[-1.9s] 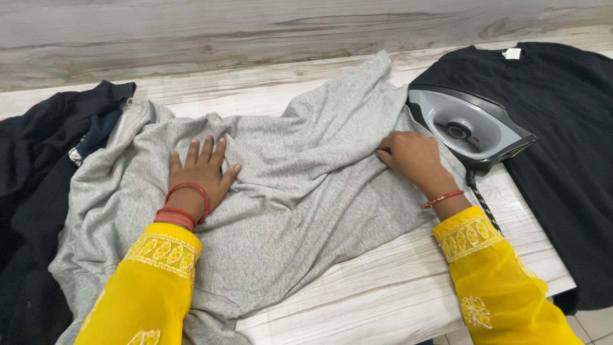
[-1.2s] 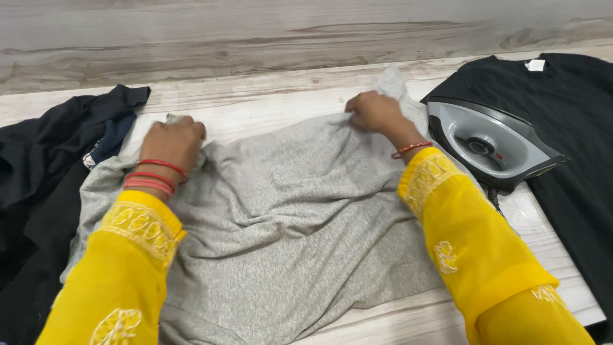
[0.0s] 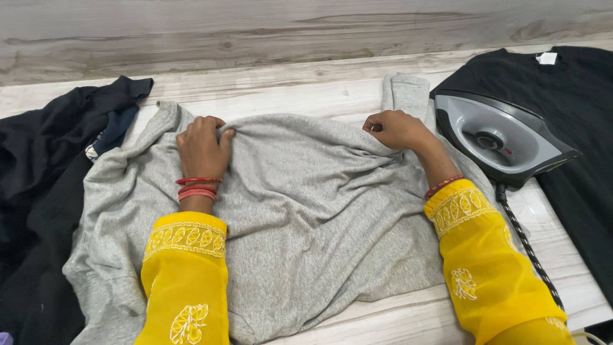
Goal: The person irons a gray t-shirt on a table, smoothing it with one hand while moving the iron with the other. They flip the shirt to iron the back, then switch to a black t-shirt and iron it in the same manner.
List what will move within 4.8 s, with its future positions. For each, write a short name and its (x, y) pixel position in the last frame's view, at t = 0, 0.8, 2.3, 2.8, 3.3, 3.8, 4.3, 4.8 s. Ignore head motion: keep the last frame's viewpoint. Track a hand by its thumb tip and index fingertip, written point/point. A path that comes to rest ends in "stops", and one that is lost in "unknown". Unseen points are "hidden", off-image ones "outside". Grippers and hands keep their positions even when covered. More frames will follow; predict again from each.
gray t-shirt: (292, 220) (291, 229) (291, 225) (294, 210) (296, 213) (307, 222) (302, 212) (318, 223)
left hand: (233, 131)/(221, 126) (214, 121)/(222, 131) (206, 159)/(203, 151) (172, 84)/(166, 84) (228, 150)/(221, 148) (233, 160)/(219, 128) (133, 77)/(121, 73) (301, 152)/(305, 136)
right hand: (369, 134)/(367, 129) (372, 97)/(380, 92) (393, 122)/(389, 109) (365, 97)/(370, 75) (397, 138)/(395, 133) (390, 117)/(392, 106) (341, 128)/(344, 123) (297, 180)/(283, 131)

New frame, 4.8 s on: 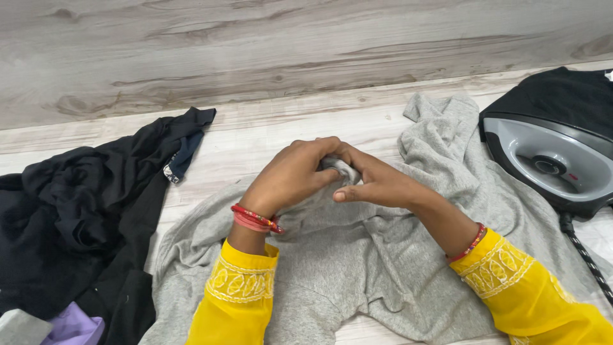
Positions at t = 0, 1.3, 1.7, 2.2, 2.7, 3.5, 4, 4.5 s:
gray t-shirt: (354, 244) (353, 241) (349, 242) (349, 246) (343, 218) (364, 249) (361, 241) (358, 226)
left hand: (339, 173)/(344, 157) (238, 112)/(230, 114) (243, 125)/(196, 50) (225, 139)/(204, 57) (201, 90)/(135, 31) (304, 176)/(289, 159) (339, 144)/(350, 145) (326, 135)/(323, 127)
right hand: (334, 200)/(322, 150) (377, 134)/(369, 112) (340, 202)/(339, 193) (371, 230)/(351, 214) (378, 125)/(370, 135) (340, 206)/(344, 191) (345, 182)/(337, 173) (415, 100)/(398, 97)

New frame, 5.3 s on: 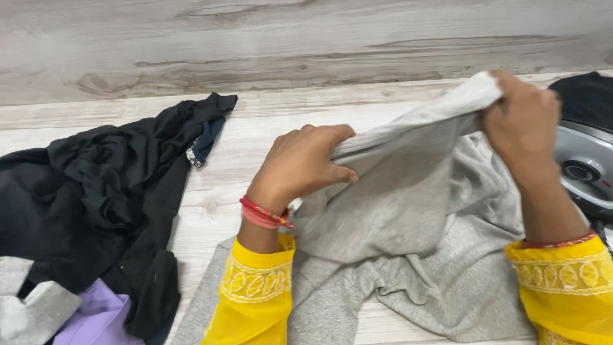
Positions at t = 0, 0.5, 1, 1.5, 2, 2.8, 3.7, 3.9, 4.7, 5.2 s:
gray t-shirt: (393, 220) (336, 182) (347, 210) (337, 216) (342, 200) (342, 190) (329, 183) (328, 182) (321, 191) (321, 191)
gray and black electric iron: (582, 172) (582, 172) (582, 172) (582, 172) (582, 172) (582, 172) (582, 172) outside (497, 204) (493, 162)
left hand: (355, 170)/(350, 135) (197, 95)/(98, 67) (356, 188)/(359, 179) (301, 307)/(305, 254) (302, 119)/(308, 106) (309, 146)/(295, 120) (345, 244)/(347, 200) (396, 260)/(397, 222) (353, 163)/(358, 156) (362, 183)/(364, 162)
right hand: (488, 87)/(480, 80) (300, 67)/(305, 7) (367, 220)/(356, 192) (378, 217)/(373, 191) (465, 103)/(473, 100) (438, 143)/(449, 111) (472, 154)/(482, 135) (539, 155)/(553, 146) (458, 205)/(429, 173) (467, 149)/(459, 122)

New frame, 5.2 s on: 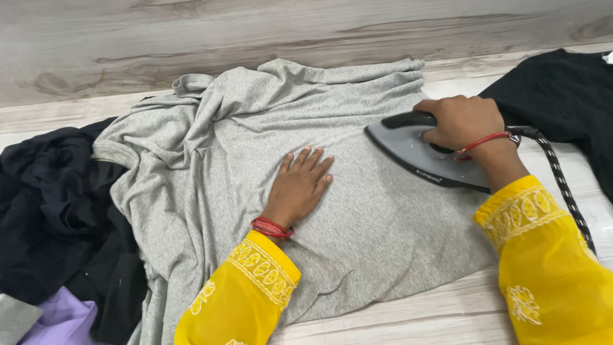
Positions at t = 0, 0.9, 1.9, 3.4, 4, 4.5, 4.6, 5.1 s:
gray t-shirt: (292, 192) (292, 192) (292, 192) (292, 192) (289, 186) (303, 195) (305, 196) (305, 201)
gray and black electric iron: (436, 149) (431, 143) (437, 150) (405, 167) (440, 139) (467, 135) (449, 146) (424, 149)
left hand: (330, 178)/(331, 158) (330, 185)/(330, 158) (320, 184)/(321, 156) (313, 176)/(314, 149) (377, 205)/(380, 174) (434, 293)/(446, 246) (438, 325)/(453, 281) (448, 314)/(458, 278)
right hand: (427, 140)/(418, 113) (423, 134)/(434, 106) (426, 171)/(410, 143) (409, 187)/(391, 161) (432, 133)/(439, 99) (460, 132)/(466, 86) (440, 150)/(439, 103) (415, 133)/(409, 109)

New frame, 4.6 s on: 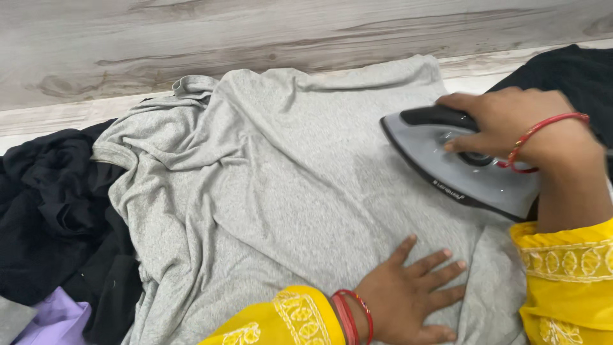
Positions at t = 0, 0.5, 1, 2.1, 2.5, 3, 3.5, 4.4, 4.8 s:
gray and black electric iron: (463, 158) (432, 157) (484, 137) (465, 130) (485, 123) (380, 169) (446, 110) (432, 160) (462, 120)
left hand: (447, 335)/(462, 289) (458, 324)/(467, 286) (362, 181)/(350, 147) (346, 165)/(335, 137) (324, 145)/(315, 140) (296, 150)/(288, 124) (307, 155)/(295, 130) stops
right hand: (447, 152)/(446, 102) (420, 134)/(414, 108) (464, 101)/(483, 85) (459, 129)/(472, 94) (511, 105)/(512, 89) (384, 149)/(367, 121) (462, 84)/(455, 72) (441, 142)/(423, 129) (488, 89)/(481, 87)

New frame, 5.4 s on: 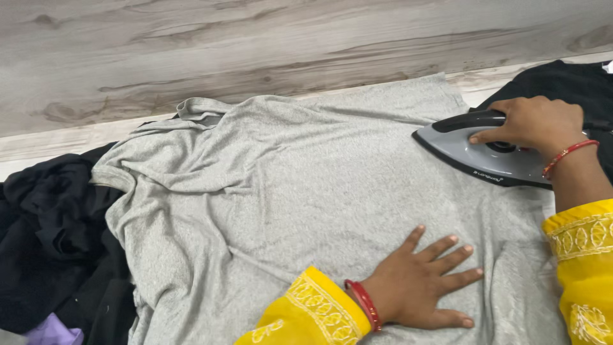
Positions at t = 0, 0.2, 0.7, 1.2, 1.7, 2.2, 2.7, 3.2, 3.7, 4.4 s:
gray t-shirt: (316, 216) (333, 212) (344, 219) (348, 219) (333, 223) (333, 223) (333, 223) (333, 223) (333, 223) (375, 218)
gray and black electric iron: (488, 150) (508, 149) (439, 188) (401, 169) (396, 188) (395, 194) (379, 182) (368, 177) (362, 185) (466, 143)
left hand: (468, 328)/(477, 271) (529, 338)/(531, 279) outside/(488, 296) outside/(429, 337) (313, 180)/(313, 164) (296, 173)/(295, 152) (290, 170)/(291, 148) (291, 171)/(293, 148) (291, 171)/(294, 149) (379, 235)/(383, 197)
right hand: (471, 144)/(492, 122) (489, 140)/(524, 114) (427, 176)/(416, 128) (384, 150)/(385, 120) (380, 184)/(375, 156) (381, 195)/(367, 162) (366, 178)/(353, 148) (346, 169)/(347, 145) (330, 165)/(337, 146) (440, 116)/(454, 100)

